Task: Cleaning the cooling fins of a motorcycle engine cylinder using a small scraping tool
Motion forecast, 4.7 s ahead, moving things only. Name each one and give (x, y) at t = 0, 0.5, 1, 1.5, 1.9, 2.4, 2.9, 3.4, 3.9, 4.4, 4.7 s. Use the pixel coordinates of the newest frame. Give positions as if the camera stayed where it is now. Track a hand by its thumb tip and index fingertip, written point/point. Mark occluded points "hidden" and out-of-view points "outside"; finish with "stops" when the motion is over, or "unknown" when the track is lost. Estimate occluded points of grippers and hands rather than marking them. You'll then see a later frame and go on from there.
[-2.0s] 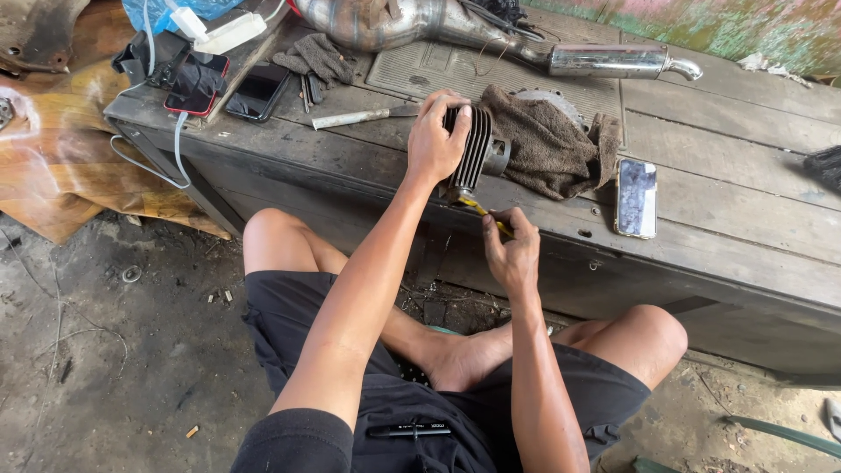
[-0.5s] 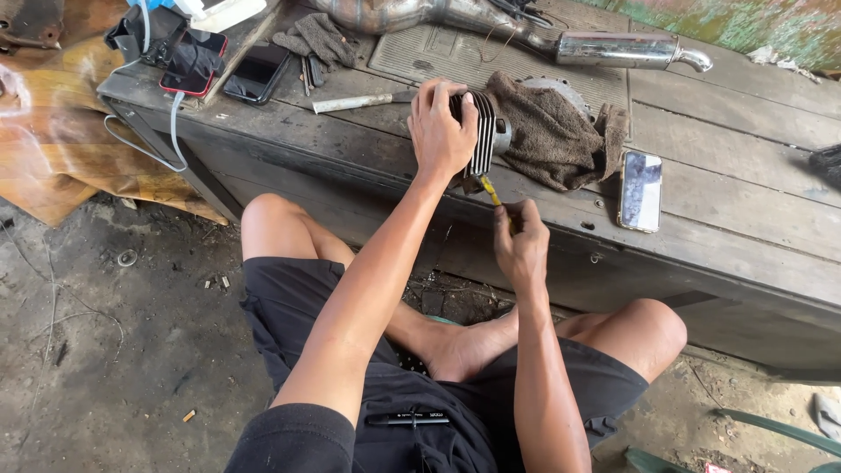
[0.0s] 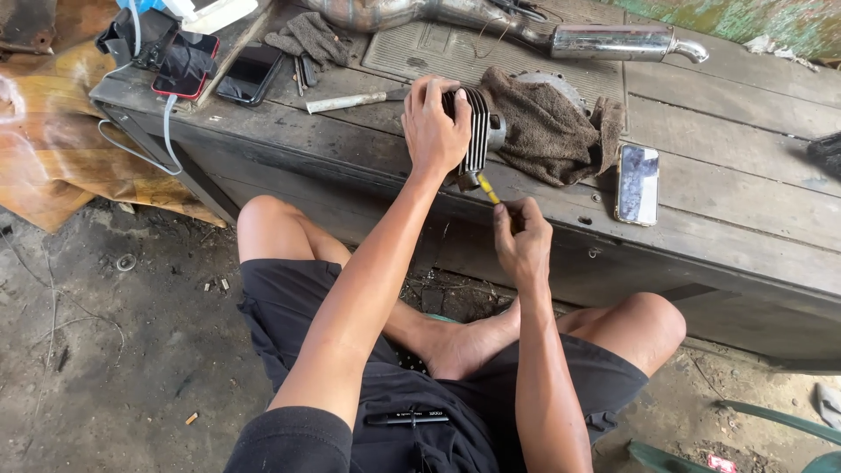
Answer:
finned engine cylinder: (473, 131) (473, 131) (472, 130) (466, 135) (461, 134) (467, 135) (470, 135) (463, 137) (461, 137) (451, 131) (447, 128)
left hand: (462, 96)/(457, 89) (461, 97)/(456, 90) (461, 95)/(455, 89) (465, 95)/(464, 90) (456, 90)/(458, 87) (502, 106)/(454, 69) (495, 112)/(461, 94) (482, 106)/(465, 88) (481, 109)/(468, 88) (466, 98)/(455, 81) (460, 96)/(448, 79)

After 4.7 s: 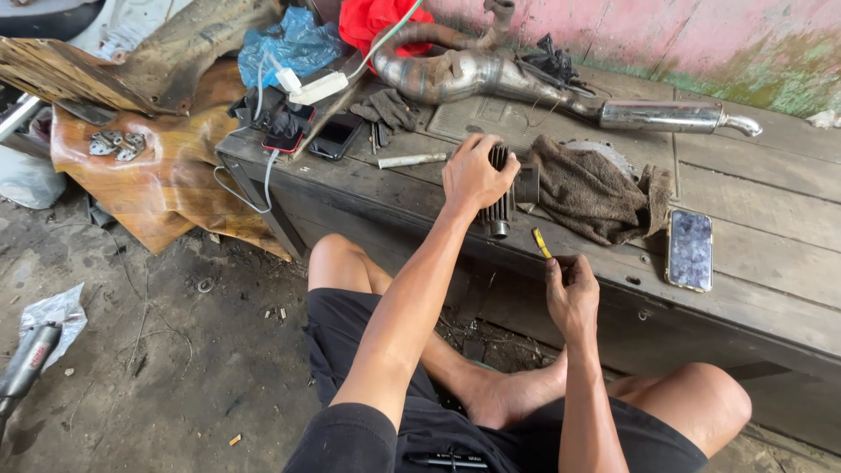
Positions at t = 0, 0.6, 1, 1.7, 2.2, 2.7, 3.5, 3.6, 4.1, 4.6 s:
left hand: (514, 158)/(504, 144) (512, 156)/(502, 145) (507, 155)/(499, 144) (510, 156)/(490, 139) (497, 151)/(489, 138) (517, 162)/(501, 144) (509, 159)/(492, 142) (505, 158)/(490, 142) (500, 158)/(487, 142) (519, 166)/(506, 145)

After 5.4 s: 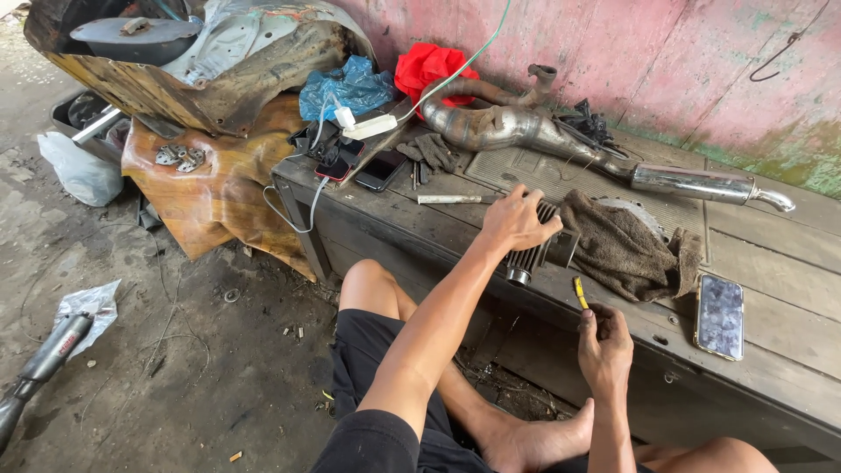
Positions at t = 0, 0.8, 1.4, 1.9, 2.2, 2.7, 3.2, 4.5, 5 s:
finned engine cylinder: (534, 239) (534, 243) (533, 241) (532, 240) (536, 241) (537, 240) (532, 240) (522, 231) (516, 231)
left hand: (562, 217)/(540, 194) (565, 223)/(544, 198) (557, 223)/(540, 196) (555, 221)/(537, 196) (569, 224)/(541, 197) (566, 223)/(541, 196) (556, 219)/(535, 194) (526, 206)/(506, 188) (520, 207)/(502, 190)

